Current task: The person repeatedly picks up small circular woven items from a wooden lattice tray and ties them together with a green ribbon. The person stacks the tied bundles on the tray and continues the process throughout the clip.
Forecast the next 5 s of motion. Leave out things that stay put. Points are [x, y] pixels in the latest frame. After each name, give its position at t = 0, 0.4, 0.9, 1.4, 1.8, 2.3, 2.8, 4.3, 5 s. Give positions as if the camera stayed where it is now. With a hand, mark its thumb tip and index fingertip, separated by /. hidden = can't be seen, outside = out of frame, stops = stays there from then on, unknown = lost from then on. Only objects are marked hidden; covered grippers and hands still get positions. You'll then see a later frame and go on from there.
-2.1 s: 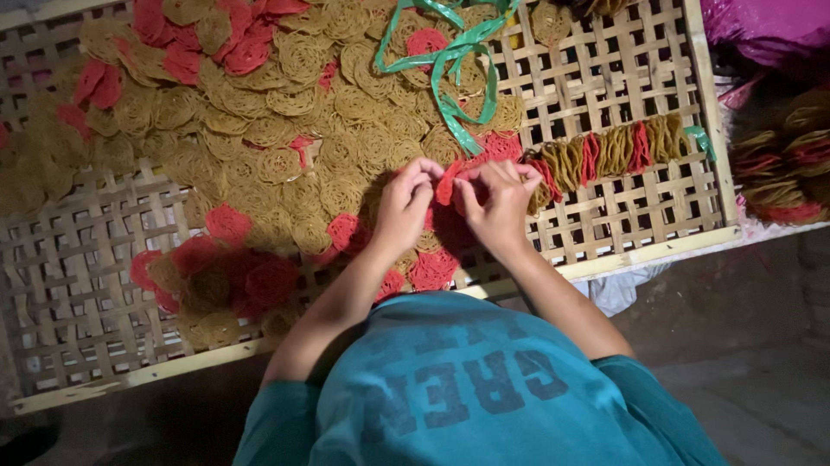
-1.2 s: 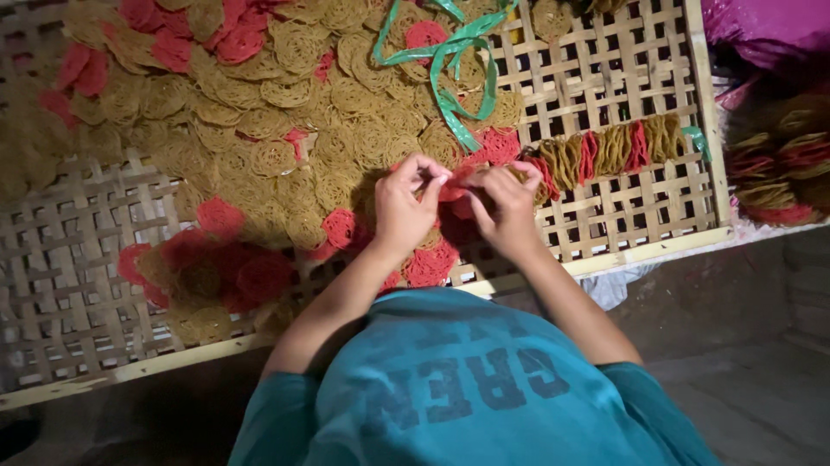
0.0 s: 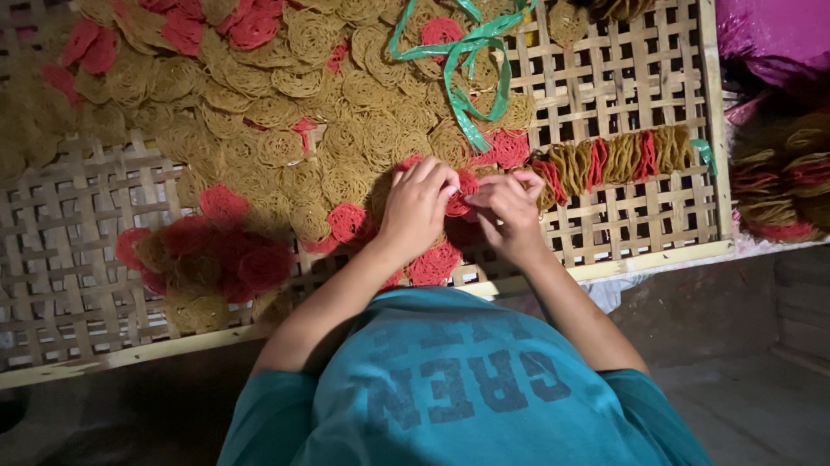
bundle of tan and red woven discs on a green ribbon: [600, 162] [595, 164] [596, 165] [599, 164] [602, 162] [605, 163] [590, 160] [605, 165] [626, 152]
red woven disc: [463, 193] [470, 194] [482, 193] hidden hidden hidden hidden hidden hidden
red woven disc: hidden hidden [436, 212] [419, 184] [435, 185] [451, 192] [466, 195] hidden hidden
red woven disc: hidden hidden hidden hidden hidden hidden hidden [447, 183] [482, 179]
left hand: [452, 189]/[452, 184] [457, 183]/[458, 180] [434, 228]/[417, 196] [422, 200]/[410, 166] [427, 181]/[430, 163] [435, 199]/[457, 174] [453, 196]/[462, 186] [434, 180]/[440, 163] [472, 180]/[475, 173]
right hand: [475, 211]/[470, 203] [475, 199]/[474, 189] [493, 190]/[490, 183] [461, 201]/[461, 197] [458, 201]/[463, 194] [463, 200]/[469, 194] [479, 199]/[476, 177] [459, 201]/[466, 196] [488, 199]/[490, 177]

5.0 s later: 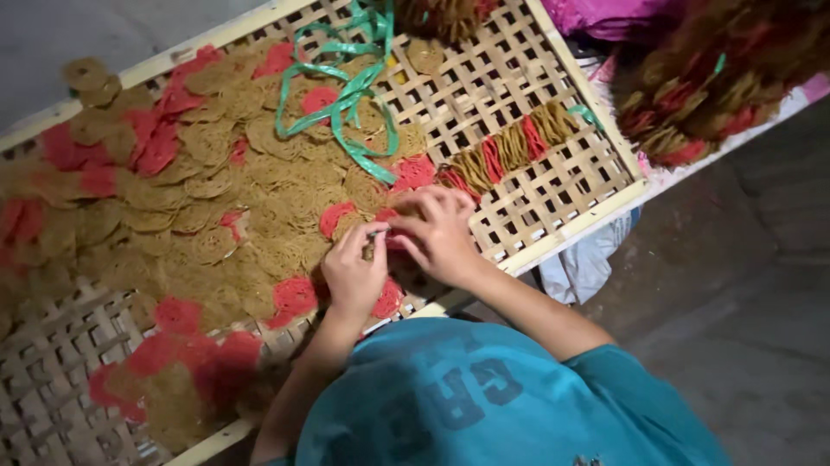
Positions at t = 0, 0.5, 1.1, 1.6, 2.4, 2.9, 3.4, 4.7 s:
bundle of tan and red woven discs on a green ribbon: [490, 160] [488, 163] [468, 171] [457, 180] [436, 197] [453, 195] [449, 195] [419, 224]
left hand: [382, 232]/[381, 225] [379, 232]/[379, 228] [361, 230]/[363, 224] [324, 215]/[328, 211] [279, 190]/[285, 186] [450, 173]/[452, 172] [445, 168]/[447, 161] [426, 178]/[432, 170]
right hand: [402, 242]/[394, 223] [395, 231]/[393, 221] [578, 122]/[578, 111] [612, 116]/[608, 117] [588, 127]/[575, 117] [456, 140]/[443, 136] [458, 169]/[456, 148] [433, 205]/[429, 201]

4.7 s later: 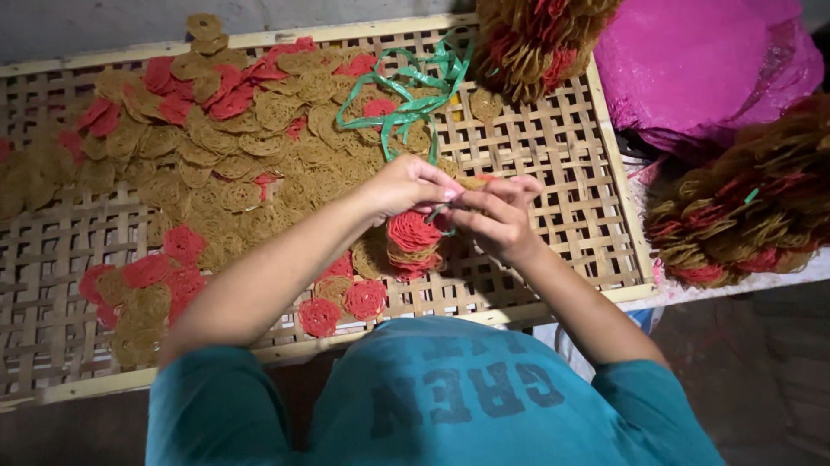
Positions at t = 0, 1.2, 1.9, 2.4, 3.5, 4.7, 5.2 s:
bundle of tan and red woven discs on a green ribbon: [434, 233] [443, 232] [455, 239] [440, 240] [439, 228] [454, 205] [453, 206]
left hand: [453, 196]/[461, 191] [416, 207]/[424, 211] [419, 225]/[426, 231] [392, 214]/[405, 214] [459, 184]/[473, 183] [465, 174]/[472, 166] [463, 169]/[469, 152]
right hand: [452, 219]/[449, 213] [470, 241]/[472, 242] [482, 243]/[485, 244] [510, 240]/[512, 242] [475, 177]/[482, 153] [477, 184]/[482, 171] [478, 178]/[490, 177]

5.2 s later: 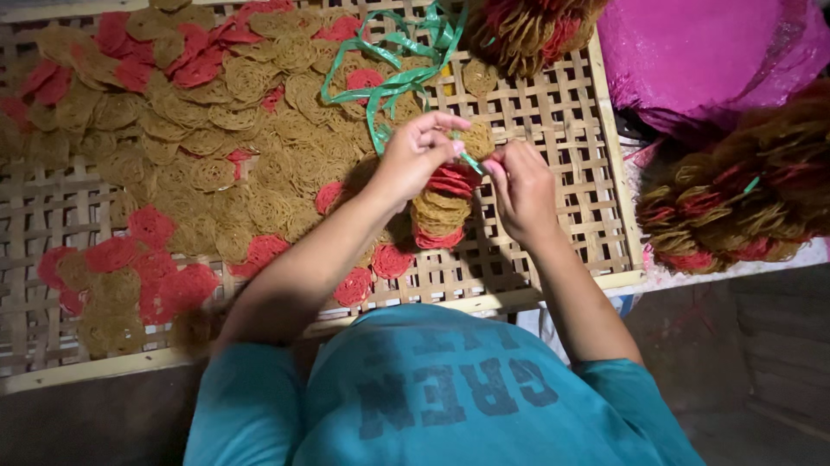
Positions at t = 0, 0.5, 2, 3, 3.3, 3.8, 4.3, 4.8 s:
bundle of tan and red woven discs on a green ribbon: [449, 189] [456, 180] [467, 198] [447, 167] [475, 201] outside outside outside
tangle of green plastic ribbons: [399, 75] [399, 75] [399, 75] [399, 75] [399, 75] [399, 75] [399, 75] [415, 83]
left hand: [461, 149]/[468, 130] [422, 128]/[427, 112] [434, 145]/[477, 142] [389, 107]/[439, 119] [492, 153]/[474, 112] [310, 175]/[312, 146] [297, 215]/[269, 186] [279, 248]/[229, 220]
right hand: [478, 160]/[491, 161] [507, 187]/[512, 188] [496, 172]/[495, 152] [509, 180]/[541, 132] [509, 224]/[475, 186] outside outside [444, 115]/[433, 96]

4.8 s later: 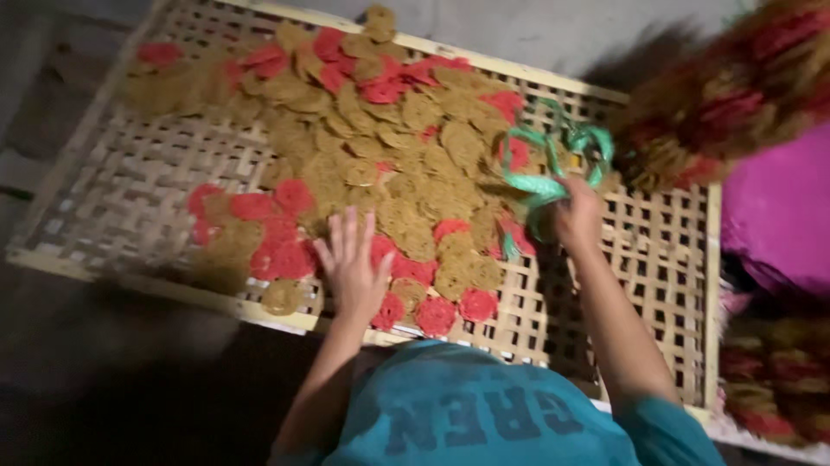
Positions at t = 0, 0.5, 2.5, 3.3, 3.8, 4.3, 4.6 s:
green plastic ribbon: [532, 194] [511, 249] hidden [386, 250] [386, 257] [385, 251] [382, 250]
tangle of green plastic ribbons: [560, 162] [566, 215] [552, 258] stops
pile of loose tan and red woven discs: [370, 162] [376, 172] [391, 162] stops
left hand: [387, 255]/[359, 216] [283, 250]/[224, 234] [270, 206]/[284, 203] [391, 231]/[410, 235] [382, 245]/[414, 239] [378, 250]/[373, 240] [370, 248]/[371, 245]
right hand: [565, 195]/[562, 175] [427, 329]/[402, 309] unknown

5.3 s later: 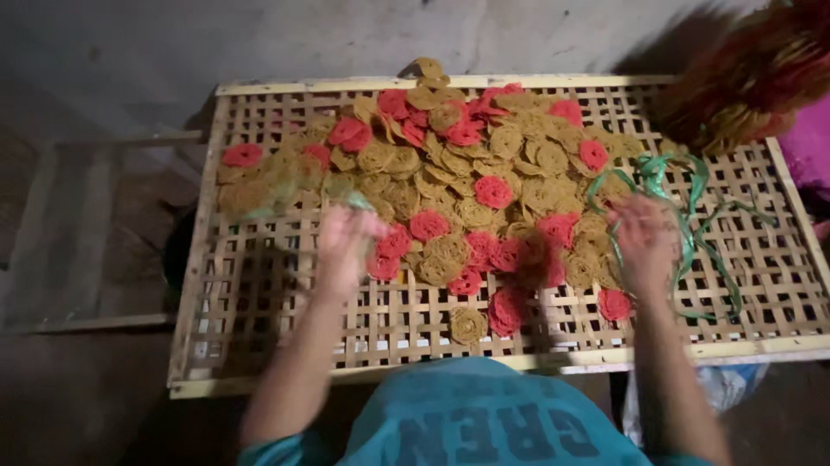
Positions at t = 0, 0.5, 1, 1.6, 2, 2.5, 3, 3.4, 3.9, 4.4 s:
green plastic ribbon: [340, 202] [412, 256] [436, 264] [504, 247] [459, 272] [434, 322] [440, 328] [447, 316] [456, 341] [469, 269]
pile of loose tan and red woven discs: [454, 181] [454, 181] [454, 181] [454, 181] [454, 181] [454, 181] [454, 181] [493, 173] [462, 186] [442, 224]
left hand: [361, 213]/[363, 211] [421, 255]/[425, 243] [399, 302]/[411, 303] [329, 265]/[330, 244] [428, 240]/[439, 235] [427, 276]/[433, 279] [425, 293]/[425, 302] [275, 146]/[259, 126] [351, 177]/[356, 168] [360, 111]/[359, 96]
right hand: [627, 216]/[626, 205] [470, 241]/[451, 248] [531, 154]/[520, 166] [574, 184]/[558, 204] [481, 252]/[485, 273] [437, 287]/[437, 270] [439, 299]/[438, 291] [545, 241]/[547, 237] [541, 217]/[541, 215] [404, 96]/[401, 85]

